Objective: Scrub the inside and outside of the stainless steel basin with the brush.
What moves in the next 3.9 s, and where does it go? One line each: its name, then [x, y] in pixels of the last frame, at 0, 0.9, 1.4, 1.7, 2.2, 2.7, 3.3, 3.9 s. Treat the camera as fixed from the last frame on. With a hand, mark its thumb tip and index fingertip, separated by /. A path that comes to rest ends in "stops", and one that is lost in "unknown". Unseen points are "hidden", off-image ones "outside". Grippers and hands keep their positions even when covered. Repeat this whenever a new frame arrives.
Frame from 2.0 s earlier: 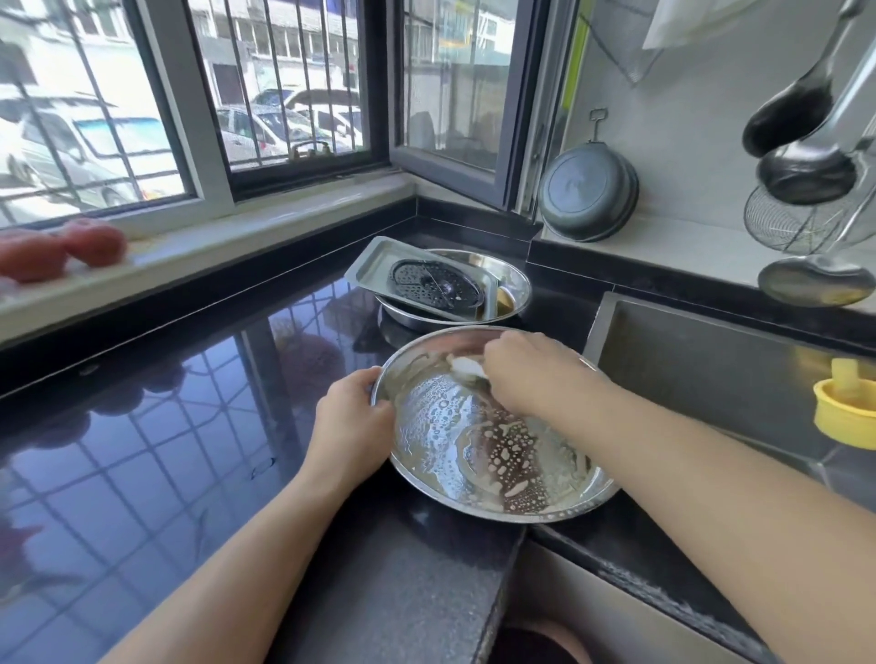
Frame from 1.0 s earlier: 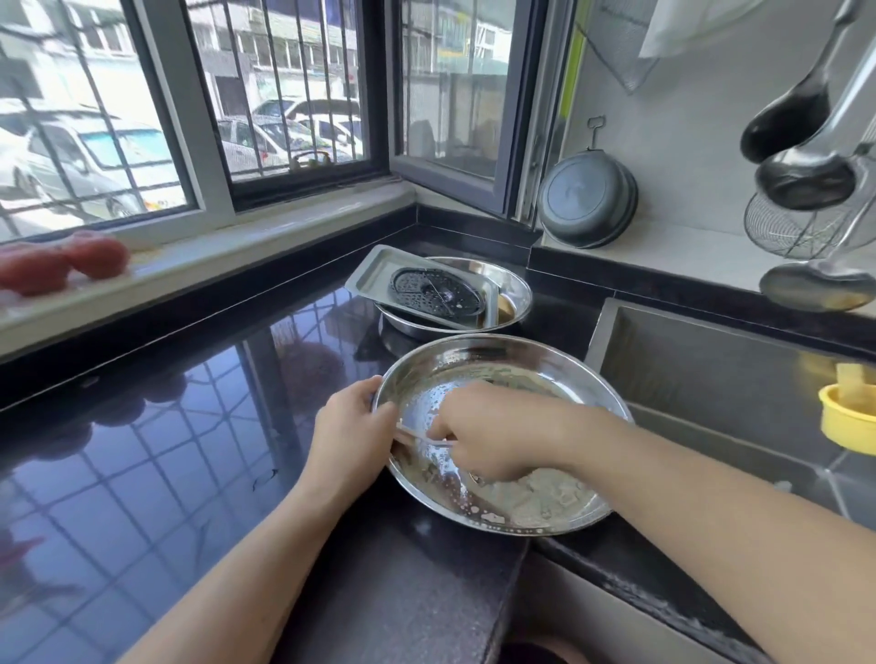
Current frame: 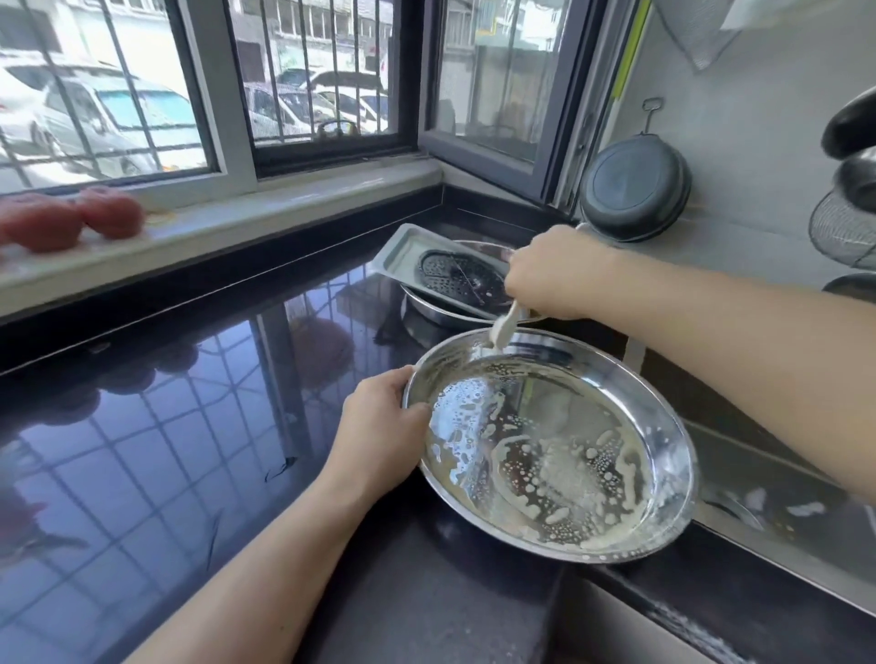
stainless steel basin: [550, 445] [549, 454] [544, 449] [535, 441] [539, 443] [544, 450] [544, 448] [545, 464]
small white scrub brush: [509, 322] [628, 389] [603, 371] [664, 462] [683, 405] [596, 340] [447, 355] [423, 438]
left hand: [413, 409]/[451, 388] [430, 400]/[452, 395] [419, 413]/[453, 398] [417, 416]/[452, 393] [415, 416]/[455, 391] [414, 414]/[454, 392] [415, 413]/[449, 389] [357, 329]/[412, 381]
right hand: [535, 286]/[536, 291] [668, 351]/[649, 347] [641, 341]/[641, 354] [726, 440]/[726, 423] [700, 403]/[756, 418] [635, 350]/[635, 366] [478, 358]/[480, 374] [442, 428]/[484, 458]

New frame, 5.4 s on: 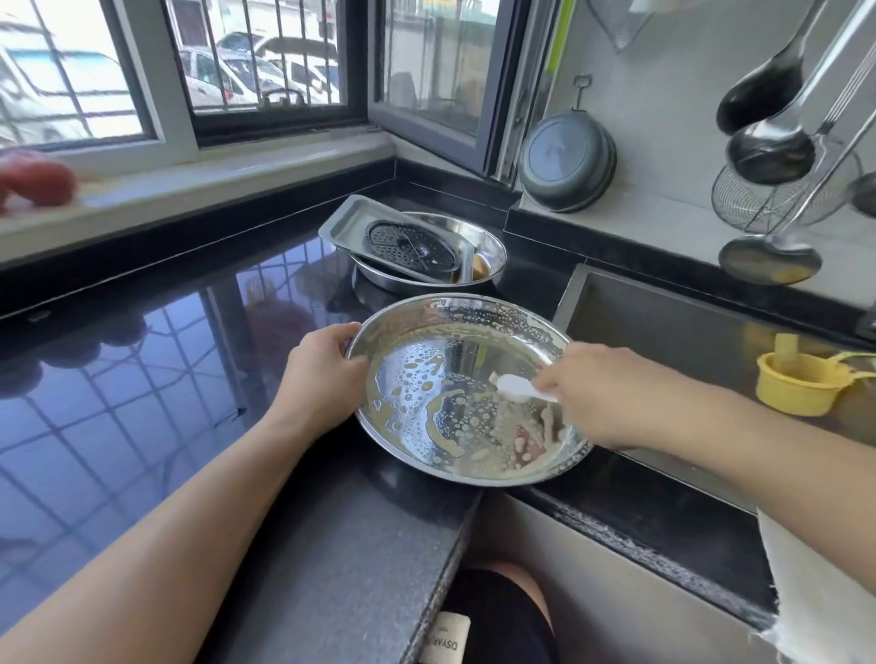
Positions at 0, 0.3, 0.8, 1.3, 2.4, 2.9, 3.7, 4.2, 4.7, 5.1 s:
small white scrub brush: [527, 390] [557, 377] [568, 393] [560, 385] [530, 370] [488, 384] [450, 373] [444, 364] [395, 353] [498, 450]
left hand: [355, 362]/[389, 340] [356, 366]/[389, 341] [357, 365]/[389, 343] [355, 368]/[390, 346] [361, 360]/[388, 342] [354, 363]/[384, 342] [354, 363]/[387, 338] [352, 366]/[385, 348] [352, 343]/[378, 345] [344, 338]/[363, 330]
right hand: [583, 397]/[543, 399] [609, 387]/[596, 391] [622, 391]/[621, 400] [614, 391]/[615, 404] [570, 378]/[563, 391] [526, 378]/[526, 400] [483, 380]/[485, 393] [476, 369]/[477, 386] [424, 360]/[413, 371] [518, 443]/[502, 445]

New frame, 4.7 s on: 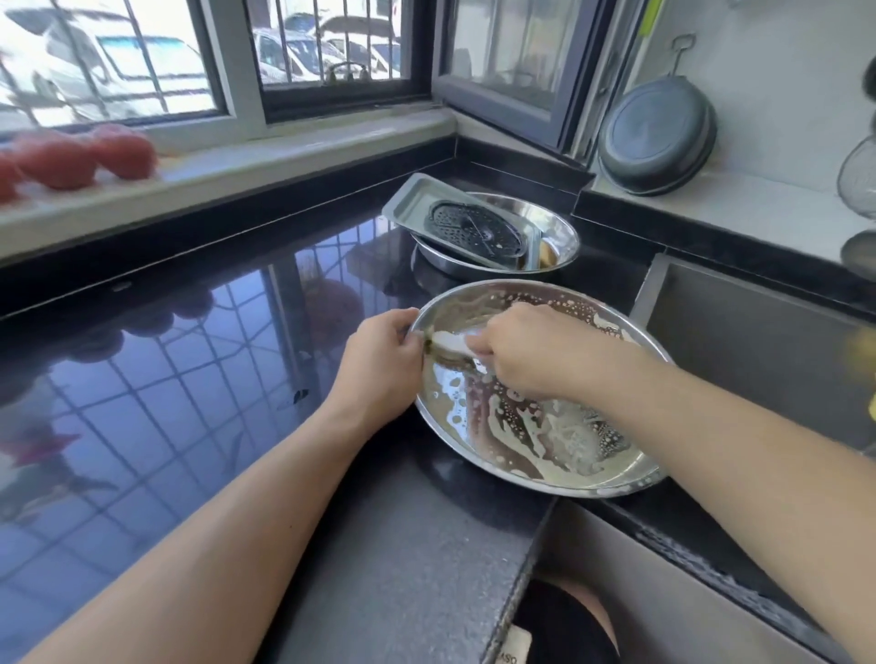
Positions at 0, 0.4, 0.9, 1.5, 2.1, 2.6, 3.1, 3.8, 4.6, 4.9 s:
stainless steel basin: [543, 387] [542, 386] [544, 391] [546, 389] [538, 387] [540, 383] [531, 382] [566, 387] [572, 399] [567, 401]
small white scrub brush: [460, 344] [573, 459] [490, 333] [503, 420] [498, 394] [655, 406] [517, 330] [682, 385] [574, 285] [471, 301]
left hand: [417, 330]/[444, 334] [409, 325]/[427, 317] [419, 322]/[441, 321] [413, 322]/[432, 312] [414, 330]/[431, 315] [409, 342]/[432, 316] [428, 330]/[423, 304] [586, 498]/[557, 477] [536, 488]/[581, 482] [534, 491]/[577, 483]
right hand: [492, 352]/[477, 363] [598, 455]/[577, 453] [517, 332]/[533, 347] [543, 415]/[480, 395] [564, 390]/[484, 382] [702, 380]/[661, 403] [574, 334]/[549, 344] [749, 348]/[713, 363] [627, 255]/[605, 255] [520, 267]/[508, 278]

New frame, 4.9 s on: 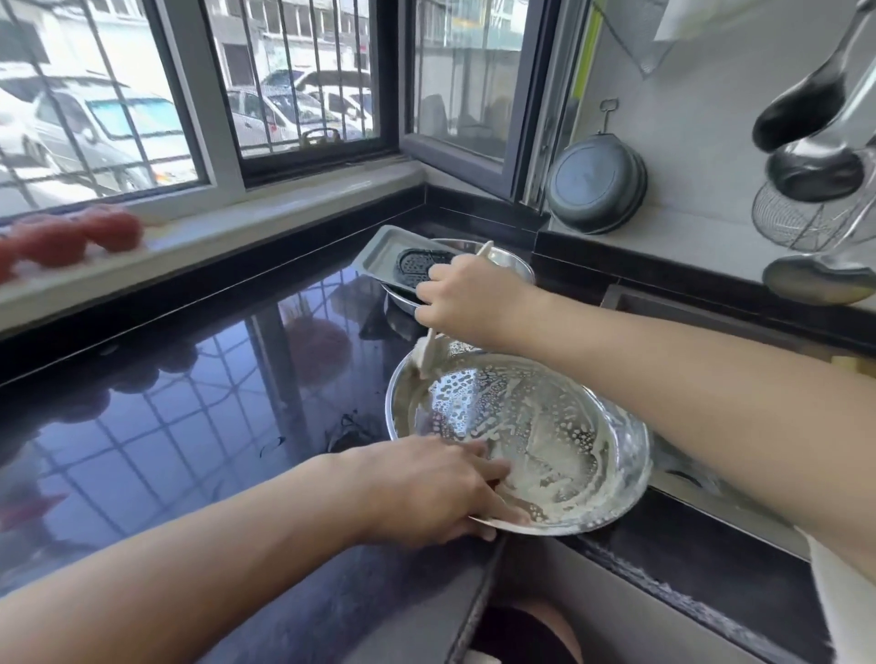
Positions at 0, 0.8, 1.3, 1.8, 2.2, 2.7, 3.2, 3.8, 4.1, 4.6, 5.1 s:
stainless steel basin: [517, 433] [521, 433] [533, 422] [428, 335] [408, 402] [415, 402] [417, 398] [424, 403] [430, 400] stops
small white scrub brush: [433, 345] [492, 334] [662, 402] [669, 307] [561, 378] [484, 443] [526, 437] [534, 447] [525, 444] [483, 474] [443, 481]
left hand: [491, 518]/[531, 507] [481, 522]/[530, 514] [539, 517]/[509, 499] [324, 251]/[363, 286] [277, 407]/[316, 402] [362, 403]/[380, 400] [365, 393]/[371, 390] [394, 406]/[411, 402] [409, 411]/[441, 416] [389, 453]/[428, 446] [392, 458]/[431, 443]
right hand: [474, 312]/[464, 322] [536, 312]/[522, 319] [703, 405]/[699, 426] [685, 332]/[695, 366] [587, 394]/[560, 375] [504, 495]/[489, 431] [536, 493]/[535, 433] [537, 494]/[541, 436] [529, 490]/[530, 432] [498, 504]/[490, 444] [479, 538]/[456, 460]

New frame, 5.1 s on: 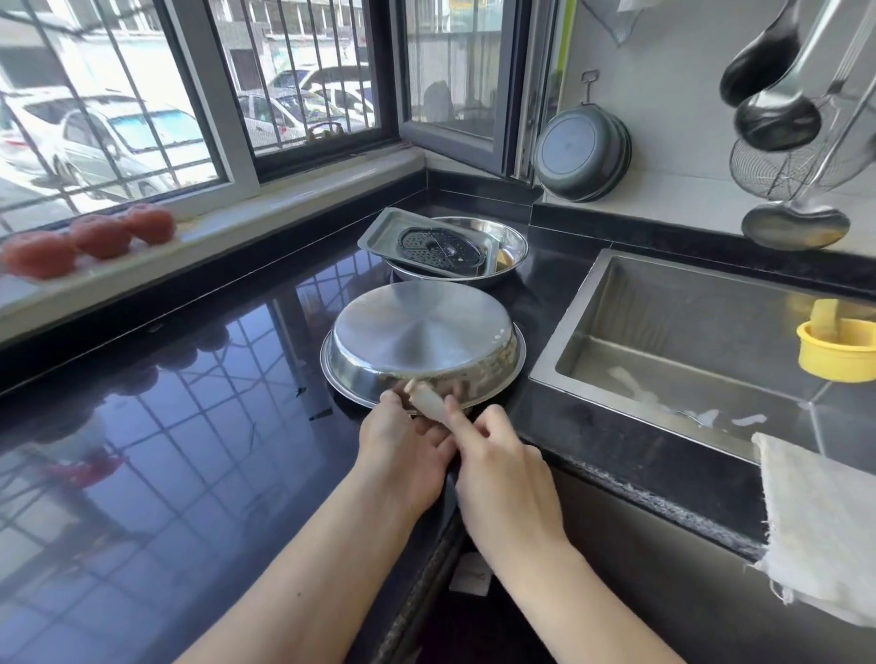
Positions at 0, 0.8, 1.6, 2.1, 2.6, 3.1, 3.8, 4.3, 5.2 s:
stainless steel basin: [423, 344] [419, 344] [420, 352] [405, 346] [431, 347] [395, 347] [413, 349] [416, 348] [409, 355]
small white scrub brush: [435, 408] [441, 410] [512, 383] [431, 410] [416, 417] [434, 406] [491, 387] [416, 415] [469, 416]
left hand: [394, 394]/[426, 382] [395, 394]/[424, 382] [408, 367]/[407, 367] [354, 382]/[386, 364] [373, 382]/[388, 373] [337, 382]/[367, 362] [347, 382]/[377, 364] [354, 380]/[385, 369] [352, 392]/[362, 363]
right hand: [467, 452]/[445, 390] [466, 413]/[472, 421] [522, 399]/[528, 423] [449, 427]/[456, 447] [439, 420]/[451, 434] [449, 410]/[468, 425] [495, 402]/[501, 440] [433, 425]/[452, 458] [482, 419]/[515, 441]

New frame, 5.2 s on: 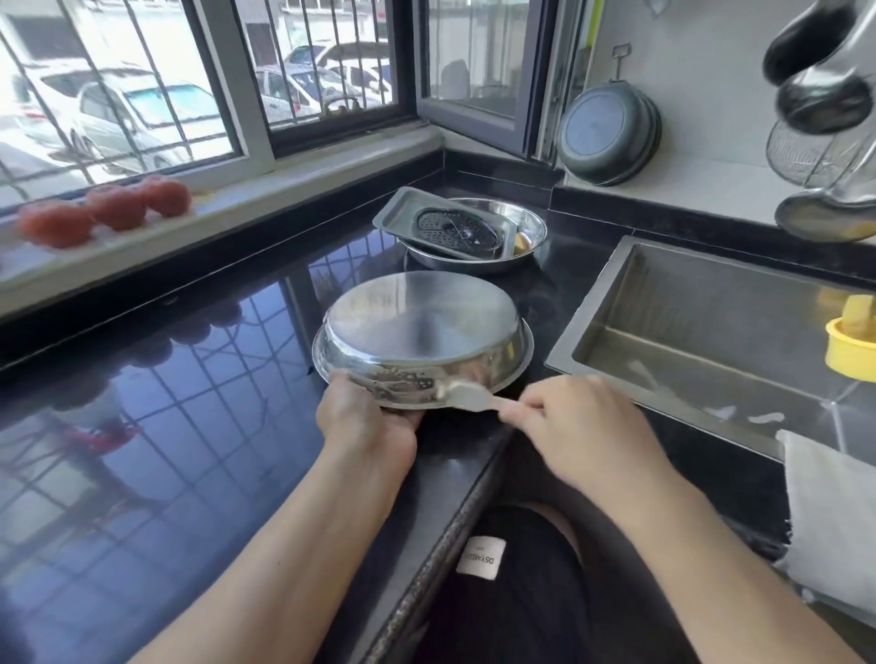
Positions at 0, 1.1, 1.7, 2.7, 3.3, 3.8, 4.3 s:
stainless steel basin: [423, 337] [433, 341] [412, 336] [439, 346] [426, 330] [433, 341] [430, 340]
small white scrub brush: [483, 400] [448, 392] [533, 369] [511, 376] [462, 376] [470, 407] [520, 401]
left hand: [364, 371]/[375, 343] [368, 367]/[391, 341] [347, 365]/[360, 336] [376, 376]/[394, 346] [361, 351]/[387, 336] [344, 355]/[369, 351] [351, 362]/[372, 338]
right hand: [496, 403]/[529, 428] [459, 399]/[502, 444] [541, 375]/[576, 408] [520, 387]/[561, 433] [480, 390]/[510, 425] [491, 406]/[529, 437] [538, 400]/[564, 428]

